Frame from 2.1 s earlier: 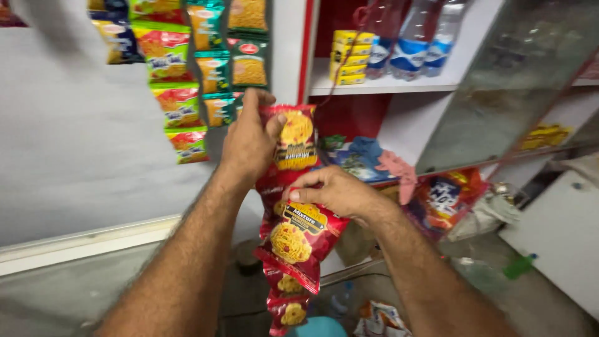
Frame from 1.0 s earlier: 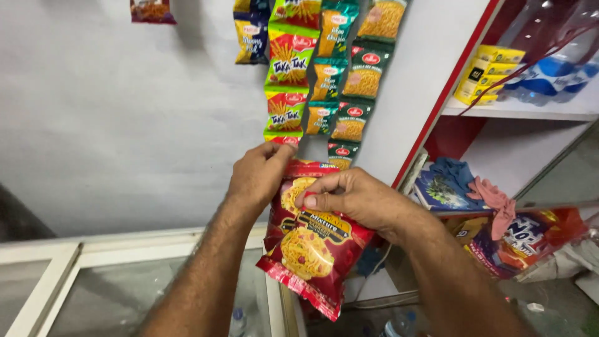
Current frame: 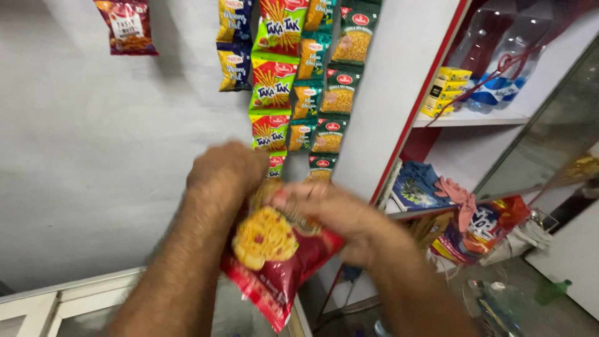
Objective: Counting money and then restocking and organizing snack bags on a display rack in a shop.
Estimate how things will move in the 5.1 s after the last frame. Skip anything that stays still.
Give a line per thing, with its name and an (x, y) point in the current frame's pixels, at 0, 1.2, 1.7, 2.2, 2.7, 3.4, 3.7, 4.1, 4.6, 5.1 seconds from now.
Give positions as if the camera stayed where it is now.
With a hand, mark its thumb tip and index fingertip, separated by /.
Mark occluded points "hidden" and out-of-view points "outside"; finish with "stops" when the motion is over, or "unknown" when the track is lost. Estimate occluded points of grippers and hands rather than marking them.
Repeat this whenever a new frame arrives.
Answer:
strip of red Mixture snack packets: (262, 195) (286, 285) stops
single red Mixture snack packet: (276, 248) (328, 258) (306, 282) (304, 302) (286, 334) outside stops
left hand: (260, 155)/(245, 165) (337, 237)/(333, 240) (305, 240)/(306, 246) (300, 247)/(297, 258) (283, 254)/(287, 265) (298, 231)/(298, 240) (327, 211)/(324, 217) (335, 195)/(330, 197) (338, 190)/(331, 184) (329, 157)/(321, 151)
right hand: (280, 198)/(269, 205) (333, 214)/(332, 215) (318, 240)/(316, 238) (312, 259)/(313, 258) (292, 286)/(291, 285) (313, 237)/(308, 239) (343, 216)/(344, 207) (352, 200)/(352, 187) (352, 189)/(357, 177) (340, 163)/(344, 149)

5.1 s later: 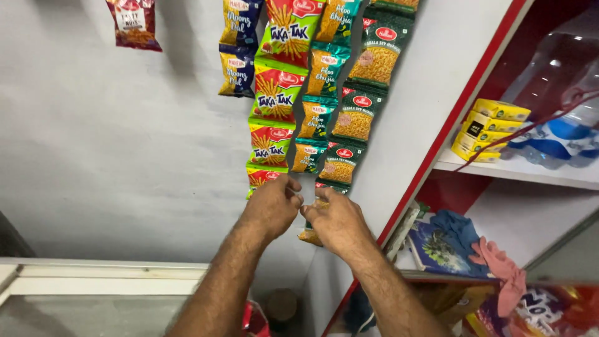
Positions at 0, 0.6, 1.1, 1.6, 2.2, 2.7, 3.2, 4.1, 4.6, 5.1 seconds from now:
single teal Aloo Bhujia packet: (308, 156) (308, 156) (326, 164) (328, 179) (317, 185) (318, 208) (320, 236) (328, 234) (323, 232) (332, 221)
strip of teal Aloo Bhujia packets: (325, 71) (325, 71) (334, 68) (341, 67) (331, 75) (326, 83) (327, 97) (315, 96) (311, 98) (311, 93)
left hand: (298, 199)/(293, 190) (313, 164)/(300, 146) (321, 143)/(296, 121) (316, 144)/(309, 140) (304, 154)/(302, 122) (335, 184)/(336, 174) (344, 195)/(340, 186) (334, 206)/(344, 191) (338, 196)/(342, 191) (340, 188)/(339, 175)
right hand: (305, 210)/(319, 192) (316, 180)/(322, 163) (317, 159)/(330, 144) (325, 158)/(341, 145) (316, 175)/(323, 168) (313, 191)/(322, 190) (338, 205)/(339, 198) (344, 200)/(347, 201) (336, 202)/(338, 201) (337, 192)/(340, 190)

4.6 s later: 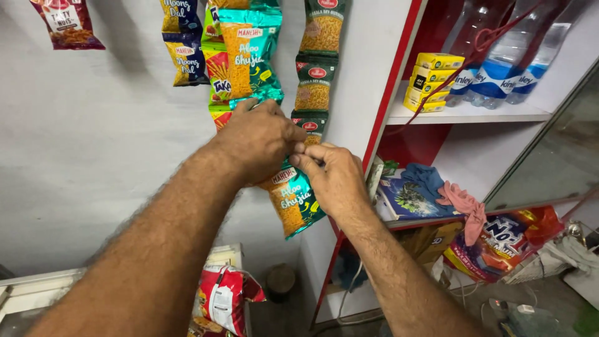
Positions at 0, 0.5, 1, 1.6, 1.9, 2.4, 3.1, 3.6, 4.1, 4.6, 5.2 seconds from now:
single teal Aloo Bhujia packet: (296, 198) (302, 186) (294, 194) (323, 192) (325, 199) (333, 184) (342, 169) (348, 191) (340, 169) (348, 184) (301, 222)
strip of teal Aloo Bhujia packets: (250, 56) (249, 50) (244, 48) (269, 54) (279, 61) (280, 54) (281, 48) (285, 57) (274, 37) (278, 37) (277, 62)
left hand: (295, 153)/(300, 148) (295, 145)/(293, 133) (278, 170)/(279, 143) (298, 166)/(310, 145) (300, 167)/(312, 152) (304, 168)/(318, 140) (322, 134)/(320, 124) (303, 169)/(312, 145) (309, 147)/(315, 131) (304, 152)/(314, 135) (288, 172)/(294, 173)
right hand: (294, 159)/(297, 159) (293, 148)/(296, 146) (287, 164)/(287, 153) (304, 170)/(312, 162) (305, 180)/(313, 172) (314, 164)/(319, 158) (323, 140)/(332, 134) (319, 169)/(332, 161) (317, 144)/(320, 138) (320, 155)/(326, 146) (305, 181)/(307, 176)

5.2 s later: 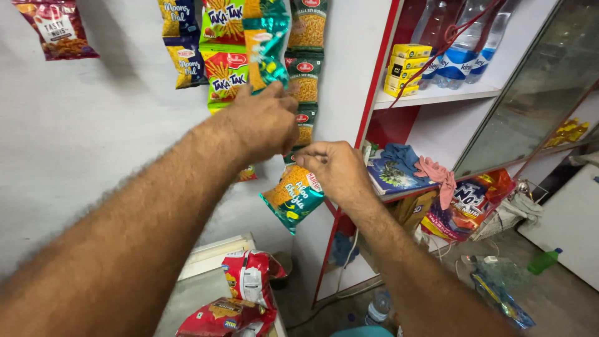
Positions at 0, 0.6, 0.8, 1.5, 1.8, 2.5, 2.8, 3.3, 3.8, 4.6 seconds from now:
single teal Aloo Bhujia packet: (296, 195) (256, 279) (225, 324) outside outside hidden hidden hidden hidden hidden
strip of teal Aloo Bhujia packets: (268, 47) (269, 94) stops
left hand: (279, 152)/(285, 153) (251, 227)/(253, 223) (226, 263)/(228, 257) (226, 296)/(223, 291) (243, 296)/(233, 286) (239, 294)/(224, 300) (234, 309)/(224, 304) (218, 322)/(204, 313) (189, 334)/outside outside
right hand: (295, 160)/(296, 156) (265, 231)/(263, 223) (232, 271)/(231, 258) (226, 306)/(222, 297) (239, 300)/(230, 295) (241, 300)/(228, 310) (237, 307)/(227, 320) (226, 314)/(214, 324) (199, 326)/outside outside

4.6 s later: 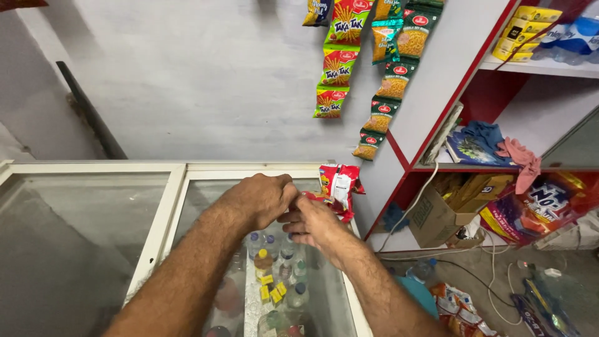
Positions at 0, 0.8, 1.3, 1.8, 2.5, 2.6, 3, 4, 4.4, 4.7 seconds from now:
tan banknote: hidden (256, 288) (292, 263) (330, 243) (383, 215) (393, 214) (435, 220) outside outside outside
left hand: (291, 186)/(286, 195) (295, 211)/(292, 203) (304, 215)/(308, 205) (338, 219)/(336, 203) (379, 216)/(384, 197) (383, 218)/(388, 197) (427, 230)/(428, 205) outside/(589, 254) outside outside
right hand: (303, 193)/(285, 207) (305, 206)/(292, 221) (292, 263)/(284, 246) (340, 219)/(332, 207) (378, 215)/(383, 208) (382, 218)/(390, 209) (426, 230)/(432, 220) outside outside outside

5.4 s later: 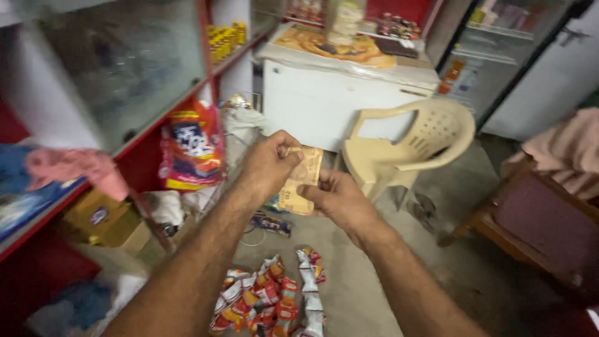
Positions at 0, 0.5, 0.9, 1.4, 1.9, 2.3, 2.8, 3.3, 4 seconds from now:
tan banknote: (300, 180) (423, 192) (468, 188) (500, 189) (557, 216) (598, 241) outside outside outside
left hand: (300, 157)/(296, 153) (424, 184)/(413, 181) (468, 182)/(460, 179) (500, 183)/(492, 183) (557, 212)/(545, 210) (591, 235)/(596, 235) outside outside outside
right hand: (299, 189)/(297, 188) (429, 189)/(423, 191) (477, 184)/(471, 186) (507, 184)/(509, 186) (566, 210)/(563, 214) outside outside outside outside

